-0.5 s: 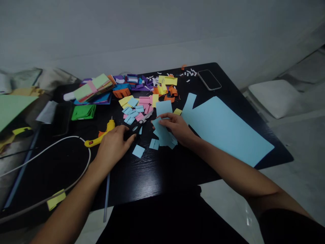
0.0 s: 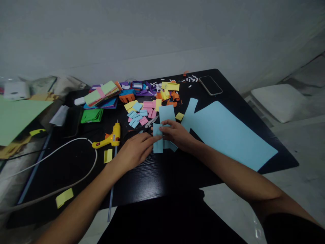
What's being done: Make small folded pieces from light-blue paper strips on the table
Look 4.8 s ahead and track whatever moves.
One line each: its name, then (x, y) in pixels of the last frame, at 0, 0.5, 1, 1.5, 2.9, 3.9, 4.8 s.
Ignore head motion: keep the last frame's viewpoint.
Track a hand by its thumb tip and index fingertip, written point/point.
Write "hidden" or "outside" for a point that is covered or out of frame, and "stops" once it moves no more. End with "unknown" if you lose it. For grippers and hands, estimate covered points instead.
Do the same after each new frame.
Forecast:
small light-blue paper piece: (158, 130) (153, 136) (149, 137) (151, 139) stops
left hand: (151, 145)/(161, 139) (154, 141)/(152, 148) (151, 138)/(147, 141) (149, 138)/(149, 136) (149, 139)/(151, 137) (149, 139)/(149, 137) (151, 139)/(150, 140)
right hand: (157, 128)/(161, 125) (153, 137)/(153, 135) (152, 138)/(150, 136) (152, 139)/(153, 136) (153, 140)/(152, 137) (151, 142)/(153, 134) (155, 138)/(152, 138)

